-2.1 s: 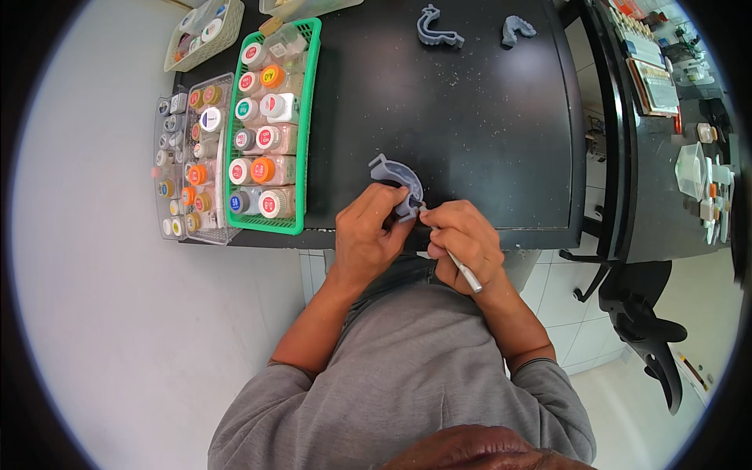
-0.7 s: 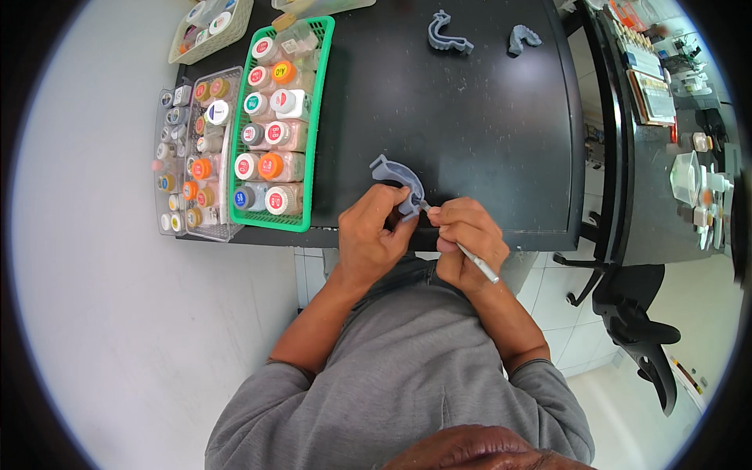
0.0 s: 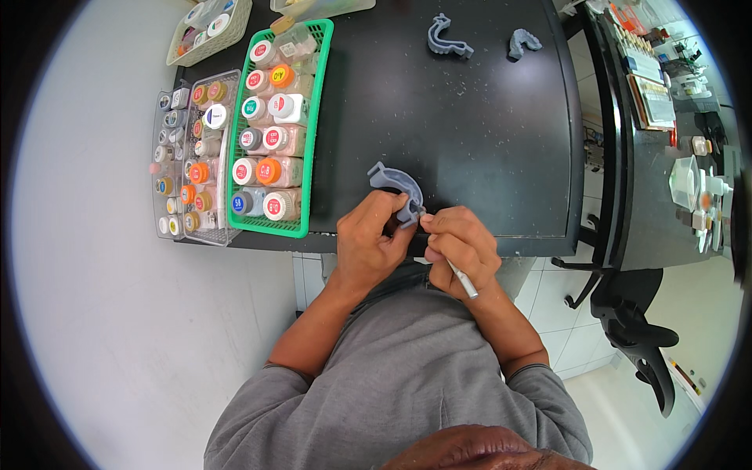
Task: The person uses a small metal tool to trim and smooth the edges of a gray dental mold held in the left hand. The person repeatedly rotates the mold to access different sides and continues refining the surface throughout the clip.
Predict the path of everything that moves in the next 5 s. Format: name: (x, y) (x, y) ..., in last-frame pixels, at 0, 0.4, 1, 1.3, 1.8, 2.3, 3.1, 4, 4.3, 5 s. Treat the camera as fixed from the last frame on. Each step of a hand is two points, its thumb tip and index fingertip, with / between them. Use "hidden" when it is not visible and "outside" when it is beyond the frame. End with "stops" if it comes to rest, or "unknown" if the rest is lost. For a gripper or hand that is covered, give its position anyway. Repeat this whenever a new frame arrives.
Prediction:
gray dental mold: (404, 186) (404, 185) (405, 182) (408, 181) (415, 179) (413, 176) (386, 185) (391, 181) (389, 184) (384, 182)
small metal craft knife: (452, 262) (454, 259) (467, 249) (468, 245) (485, 203) (516, 189) (423, 200) (413, 214) (410, 213) (403, 211)
left hand: (415, 214)/(404, 200) (410, 216)/(403, 200) (410, 214)/(402, 198) (413, 208)/(400, 197) (410, 206)/(403, 191) (410, 204)/(407, 182) (392, 203)/(378, 171) (400, 211)/(379, 184) (397, 209)/(378, 185) (386, 207)/(374, 184)
right hand: (419, 238)/(433, 234) (421, 237)/(433, 233) (433, 230)/(444, 229) (437, 227)/(448, 226) (481, 202)/(486, 191) (512, 196)/(509, 165) (427, 210)/(426, 185) (422, 221)/(412, 201) (422, 223)/(409, 201) (417, 226)/(407, 200)

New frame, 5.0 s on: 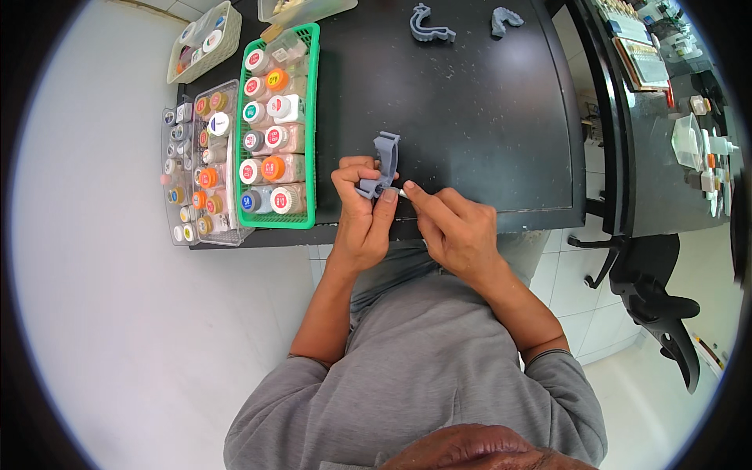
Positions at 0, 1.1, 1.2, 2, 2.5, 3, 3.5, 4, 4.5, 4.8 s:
gray dental mold: (384, 169) (384, 171) (384, 169) (380, 165) (387, 177) (387, 178) (391, 177) (399, 177) stops
left hand: (389, 193)/(375, 171) (391, 194)/(375, 174) (390, 194)/(375, 173) (389, 187)/(373, 172) (402, 201)/(362, 162) (395, 194)/(363, 157) (392, 190)/(371, 159) (404, 195)/(382, 165) (411, 198)/(389, 163) (405, 193)/(389, 166)

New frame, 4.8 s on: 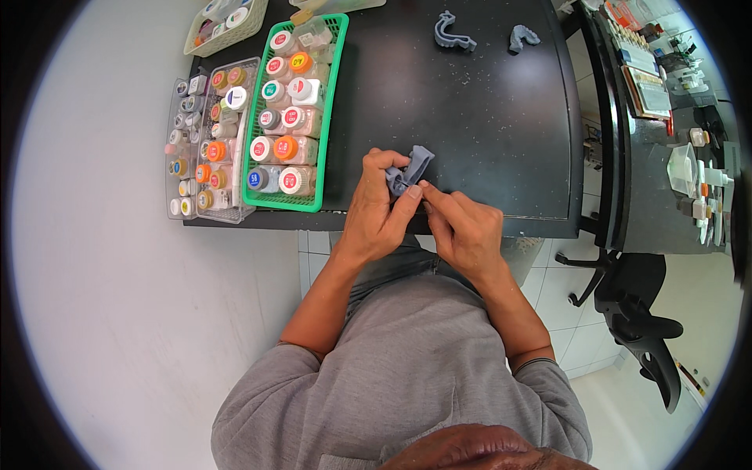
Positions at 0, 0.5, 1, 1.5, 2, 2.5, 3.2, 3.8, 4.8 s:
gray dental mold: (411, 172) (415, 170) (412, 169) (406, 173) (407, 172) (407, 168) (406, 173) (408, 172) (396, 173)
left hand: (412, 188)/(399, 160) (412, 188)/(403, 165) (409, 188)/(397, 163) (404, 188)/(386, 157) (402, 187)/(387, 161) (399, 186)/(391, 161) (402, 186)/(386, 158) (398, 182)/(389, 160) (408, 190)/(379, 156)

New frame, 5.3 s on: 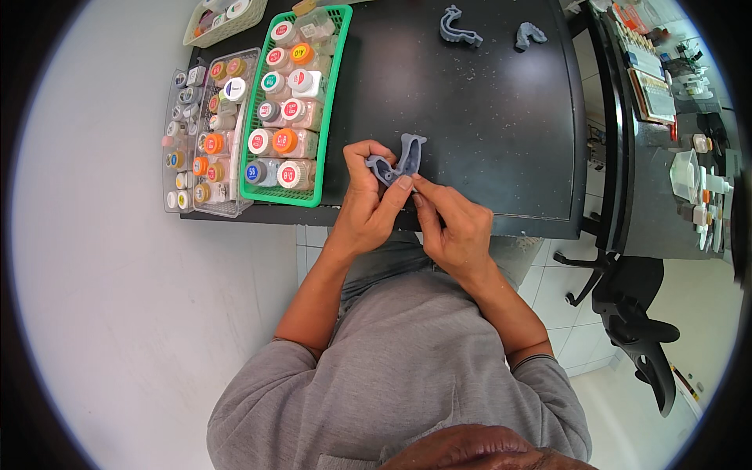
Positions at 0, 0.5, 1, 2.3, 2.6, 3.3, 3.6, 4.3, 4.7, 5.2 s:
small metal craft knife: (416, 190) (416, 190) (414, 190) (416, 195) (415, 195) (433, 201) (438, 199) stops
left hand: (403, 177)/(383, 151) (403, 180)/(386, 151) (402, 179)/(386, 153) (405, 183)/(393, 158) (404, 184)/(394, 159) (415, 187)/(386, 152) (415, 184)/(394, 153) (419, 182)/(400, 154) stops
right hand: (416, 196)/(415, 175) (417, 197)/(415, 175) (419, 200)/(417, 177) (422, 206)/(417, 179) (423, 207)/(418, 179) (429, 201)/(426, 184) (428, 195)/(426, 179) stops

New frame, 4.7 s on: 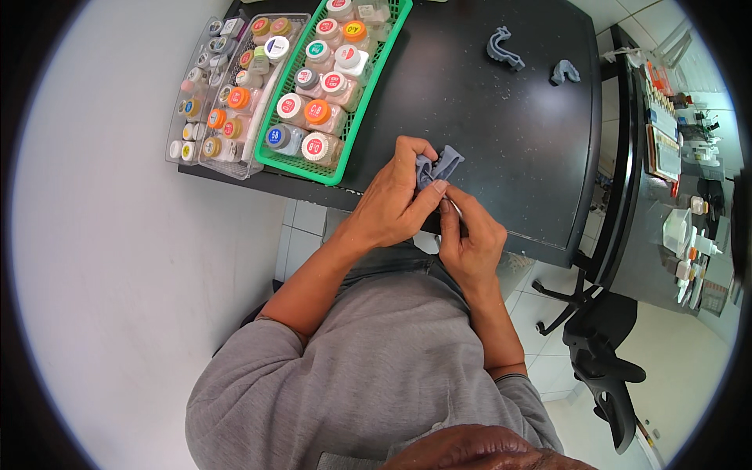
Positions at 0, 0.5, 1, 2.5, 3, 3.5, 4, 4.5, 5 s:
small metal craft knife: (455, 207) (455, 207) (453, 205) (437, 202) stops
left hand: (438, 182)/(425, 154) (439, 182)/(425, 153) (437, 181)/(427, 157) (425, 198)/(425, 164) (422, 192)/(425, 166) (423, 196)/(424, 164) (428, 191)/(425, 164) (423, 195)/(421, 163) (422, 196)/(421, 163)

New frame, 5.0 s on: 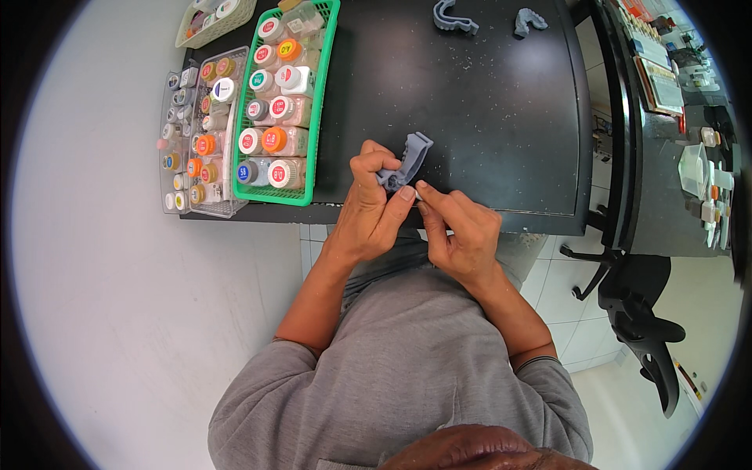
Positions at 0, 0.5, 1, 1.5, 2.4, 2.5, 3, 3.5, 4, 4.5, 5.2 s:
gray dental mold: (408, 163) (409, 161) (409, 161) (400, 164) (402, 164) (403, 163) (405, 160) (403, 158) (402, 155) (414, 140) (486, 34)
small metal craft knife: (419, 196) (418, 192) (418, 192) (427, 198) (425, 198) (425, 198) (417, 194) (415, 192) (412, 189) (436, 183) (508, 63)
left hand: (402, 193)/(390, 161) (405, 188)/(393, 159) (404, 184)/(392, 160) (405, 191)/(377, 155) (404, 185)/(381, 155) (403, 185)/(381, 155) (401, 181)/(383, 155) (400, 180)/(383, 154) (395, 178)/(383, 151) (410, 163)/(394, 132) (482, 49)/(465, 22)
right hand: (422, 204)/(419, 183) (424, 203)/(420, 179) (424, 202)/(419, 182) (425, 199)/(425, 183) (420, 197)/(418, 183) (419, 197)/(417, 183) (418, 200)/(417, 180) (419, 201)/(416, 179) (417, 198)/(415, 179) (436, 184)/(436, 166) (508, 75)/(509, 65)

